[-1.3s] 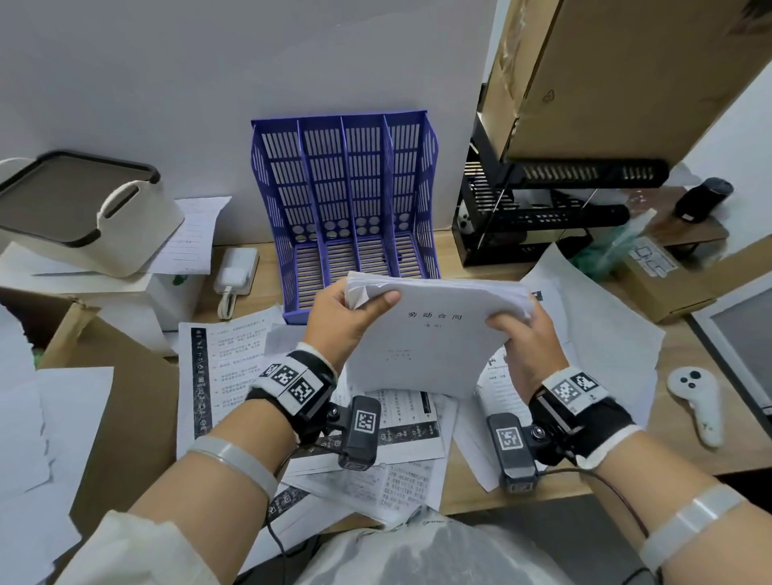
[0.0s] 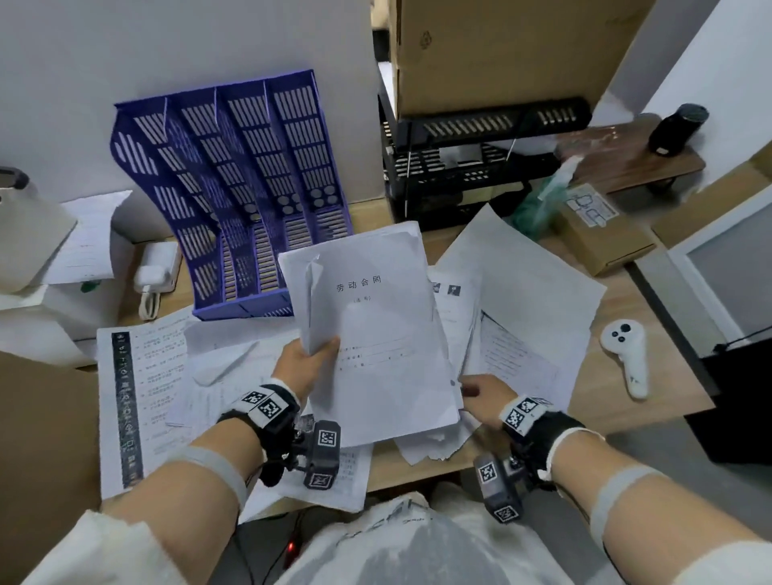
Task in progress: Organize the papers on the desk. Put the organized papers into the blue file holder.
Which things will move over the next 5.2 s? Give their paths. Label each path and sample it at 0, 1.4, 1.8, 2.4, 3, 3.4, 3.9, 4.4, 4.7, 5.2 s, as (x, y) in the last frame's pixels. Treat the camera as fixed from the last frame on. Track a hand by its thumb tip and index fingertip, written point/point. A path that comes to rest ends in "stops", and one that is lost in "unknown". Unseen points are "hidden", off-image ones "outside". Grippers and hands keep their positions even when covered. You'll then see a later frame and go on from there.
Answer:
contract paper stack with title page: (374, 334) (413, 369) (411, 373) (379, 376) (310, 391) (304, 393) (260, 327) (142, 280) (45, 208) (104, 161)
single form sheet with blank back: (525, 289) (554, 250) (557, 263) (516, 281) stops
worksheets with small pictures: (454, 311) (454, 311) (454, 311) (454, 311) (440, 277) (464, 273) (434, 250) stops
left hand: (339, 342)/(336, 340) (367, 373)/(357, 380) (366, 377)/(354, 383) (337, 382)/(327, 392) (266, 411)/(255, 420) (255, 406)/(249, 411) (226, 346)/(231, 337) (157, 325)/(163, 330) (133, 310)/(134, 275) (204, 313)/(156, 253)
right hand: (461, 396)/(451, 398) (582, 296)/(569, 311) (581, 322)/(575, 322) (473, 382)/(470, 381) (460, 293)/(452, 291) (485, 318)/(490, 325) (303, 332)/(310, 302) (190, 259)/(232, 211) (37, 292)/(86, 275) (145, 190)/(154, 171)

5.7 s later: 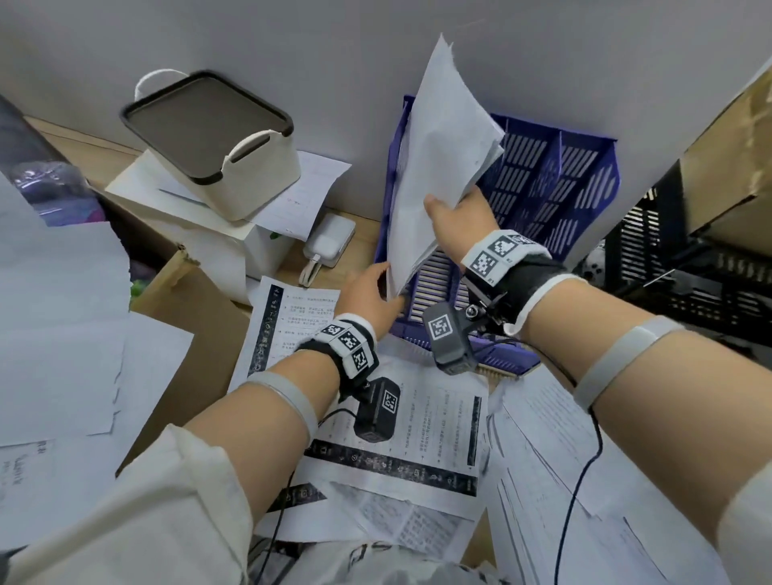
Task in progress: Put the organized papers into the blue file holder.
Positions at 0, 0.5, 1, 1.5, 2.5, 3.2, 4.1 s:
contract paper stack with title page: (437, 163) (415, 237) stops
black-striped sheet with curled corner: (410, 422) (410, 422) (390, 426) (380, 423) (417, 398) (426, 397) (426, 415)
left hand: (402, 295)/(389, 260) (361, 312)/(363, 308) (324, 414)/(311, 396) (337, 380)/(341, 370) (376, 330)/(380, 323) (397, 336)/(405, 330) (380, 334)/(391, 326)
right hand: (431, 198)/(436, 187) (399, 297)/(396, 289) (448, 455)/(445, 425) (411, 405)/(424, 343) (481, 359)/(464, 300) (475, 379)/(498, 328) (511, 363)/(503, 377)

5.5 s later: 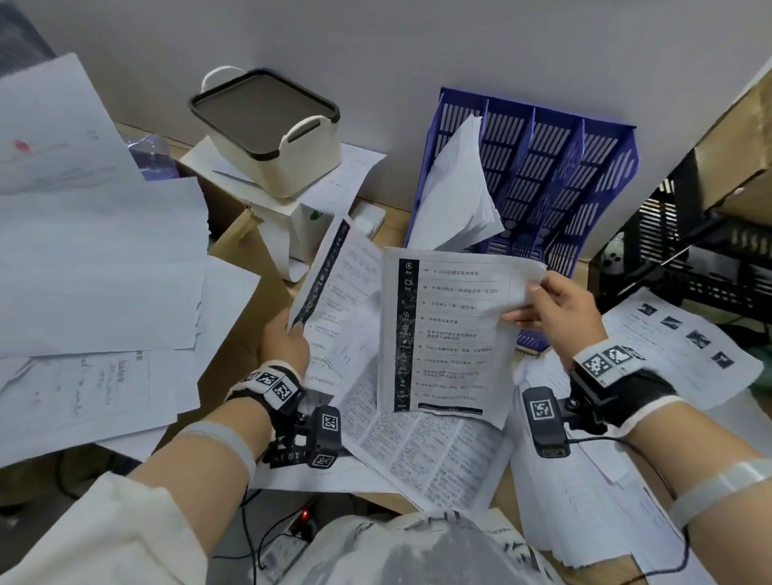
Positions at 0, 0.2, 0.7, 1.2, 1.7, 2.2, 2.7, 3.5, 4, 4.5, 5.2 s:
black-striped sheet with curled corner: (452, 335) (432, 321) (426, 299) (458, 301) (458, 329) (448, 326) (409, 345) (432, 309) (528, 294) (580, 323) (563, 353)
black-striped printed sheets: (340, 302) (349, 241) (338, 258) (371, 286) hidden hidden hidden hidden hidden hidden hidden
black-striped printed sheets: (320, 464) (320, 464) (320, 464) (320, 464) (320, 464) (320, 464) (303, 435) (313, 357) (392, 299) (509, 333) hidden
left hand: (296, 327)/(304, 314) (296, 296)/(302, 282) (345, 314)/(357, 296) (379, 351)/(397, 320) (421, 305)/(424, 292) (396, 295)/(410, 287) (283, 443)/(269, 437) (304, 310)/(314, 300) (354, 192)/(355, 197) (517, 234)/(499, 266) (522, 332)/(524, 309)
right hand: (534, 284)/(518, 283) (514, 267)/(498, 264) (527, 245)/(518, 241) (556, 252)/(544, 257) (531, 307)/(535, 284) (485, 338)/(491, 344) (460, 343)/(464, 350) (477, 316)/(476, 316) (561, 321)/(563, 305) (620, 341)/(592, 322) (625, 348)/(642, 333)

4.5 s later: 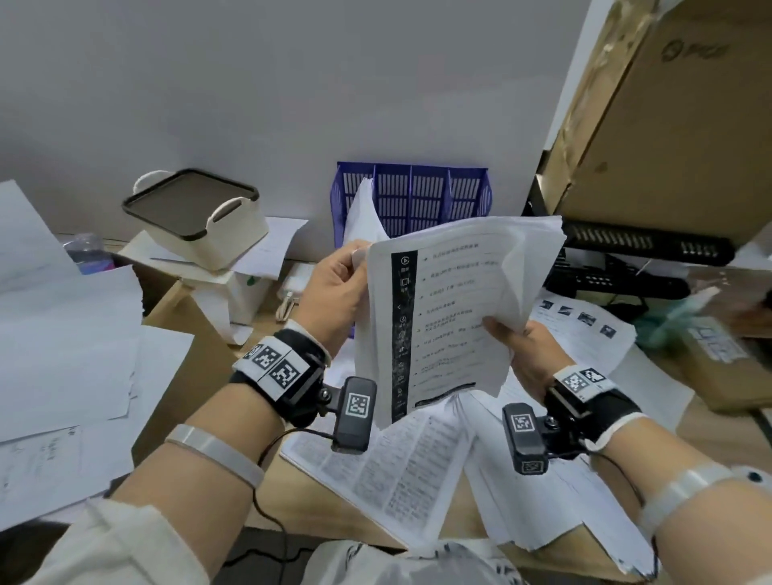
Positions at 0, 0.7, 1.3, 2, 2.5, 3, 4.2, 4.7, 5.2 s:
contract paper stack with title page: (363, 213) (363, 213) (363, 213) (363, 213) (363, 213) (327, 225) (344, 232) (356, 241) (356, 241)
black-striped sheet with curled corner: (452, 314) (455, 345) (464, 369) (455, 293) (449, 283) (422, 248) (377, 220) (387, 217) (386, 204)
left hand: (379, 253)/(377, 281) (420, 334)/(418, 315) (431, 341)/(431, 330) (406, 318)/(435, 298) (440, 311)/(429, 277) (362, 293)/(348, 247) (357, 288)/(359, 279) (340, 300)/(349, 275) (389, 280)/(373, 270)
right hand: (483, 320)/(476, 315) (502, 329)/(514, 315) (505, 358)/(501, 348) (405, 305)/(448, 256) (466, 271)/(449, 239) (452, 232)/(441, 215) (386, 254)/(378, 220) (385, 259)/(384, 257) (377, 217)/(370, 226)

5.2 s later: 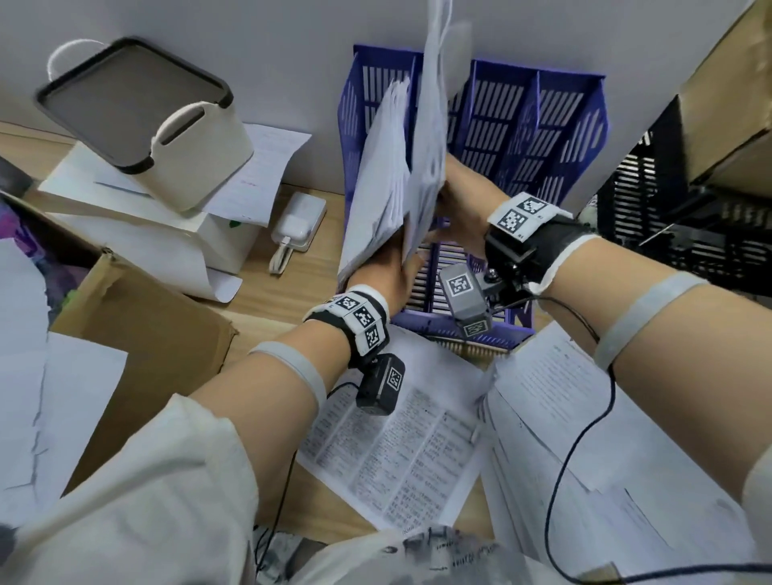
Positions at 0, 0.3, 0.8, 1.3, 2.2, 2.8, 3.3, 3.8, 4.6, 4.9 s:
worksheets with small pictures: (664, 366) (664, 366) (664, 366) (664, 366) (664, 366) (664, 366) (674, 390) (763, 453) (567, 464) (519, 464)
black-striped sheet with curled corner: (429, 133) (402, 192) (439, 224) stops
densely printed text sheets: (396, 444) (396, 444) (395, 433) (376, 449) (346, 435) (363, 432) stops
fanned stack of table forms: (531, 495) (531, 495) (531, 495) (531, 495) (531, 495) (531, 495) (530, 469) (509, 451) (463, 487) (580, 527)
left hand: (420, 253)/(399, 230) (416, 258)/(410, 263) (333, 379)/(312, 351) (331, 423)/(317, 424) (343, 360)/(341, 343) (503, 401)/(490, 380) (488, 381)/(484, 391) (455, 389)/(452, 389) (504, 360)/(487, 373) (472, 403)/(467, 394)
right hand: (414, 163)/(401, 173) (410, 176)/(393, 177) (436, 402)/(441, 381) (427, 459)/(443, 408) (518, 470)/(499, 462) (626, 455)/(665, 455) (682, 439)/(672, 428) outside/(755, 507) (622, 480)/(605, 469) (582, 469)/(585, 439)

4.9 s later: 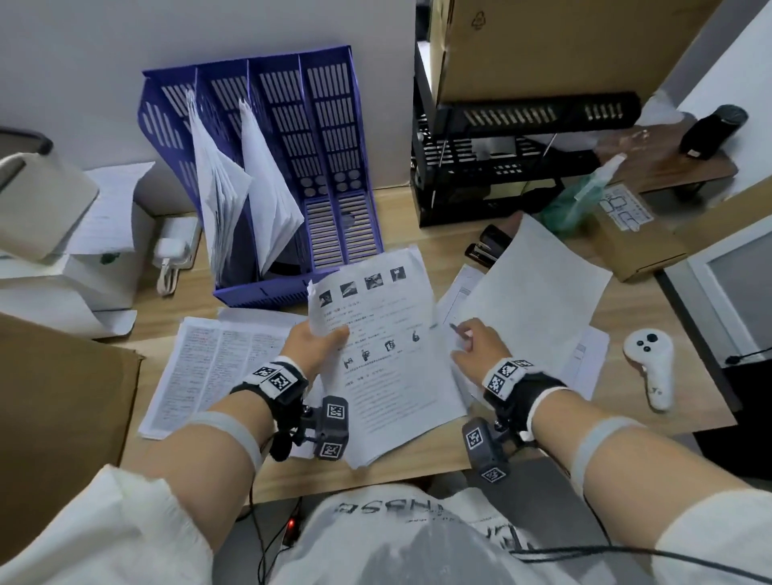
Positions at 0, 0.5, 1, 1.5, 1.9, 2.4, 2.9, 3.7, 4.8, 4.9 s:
single form sheet with blank back: (537, 296) (536, 290) (539, 288) (532, 274) (546, 243) (576, 327) (607, 309) (442, 263) (427, 296) (426, 287)
worksheets with small pictures: (384, 356) (366, 357) (354, 360) (365, 336) (380, 293) (386, 305) (401, 305) (366, 195) hidden hidden
fanned stack of table forms: (456, 392) (448, 384) (444, 376) (441, 370) hidden hidden hidden hidden hidden hidden
left hand: (350, 330)/(347, 326) (333, 332)/(319, 334) (317, 333)/(310, 331) (328, 309)/(323, 306) (339, 266)/(337, 262) (345, 273)/(343, 271) (364, 267)/(364, 276) (384, 228)/(388, 239) (396, 276)/(390, 275) (392, 268)/(387, 273)
right hand: (457, 353)/(458, 331) (494, 373)/(526, 326) (497, 364)/(541, 305) (533, 314)/(530, 304) (546, 266)/(542, 259) (637, 381)/(631, 384) (695, 357)/(678, 339) (515, 185)/(520, 176) (472, 274)/(475, 257) (480, 262)/(482, 246)

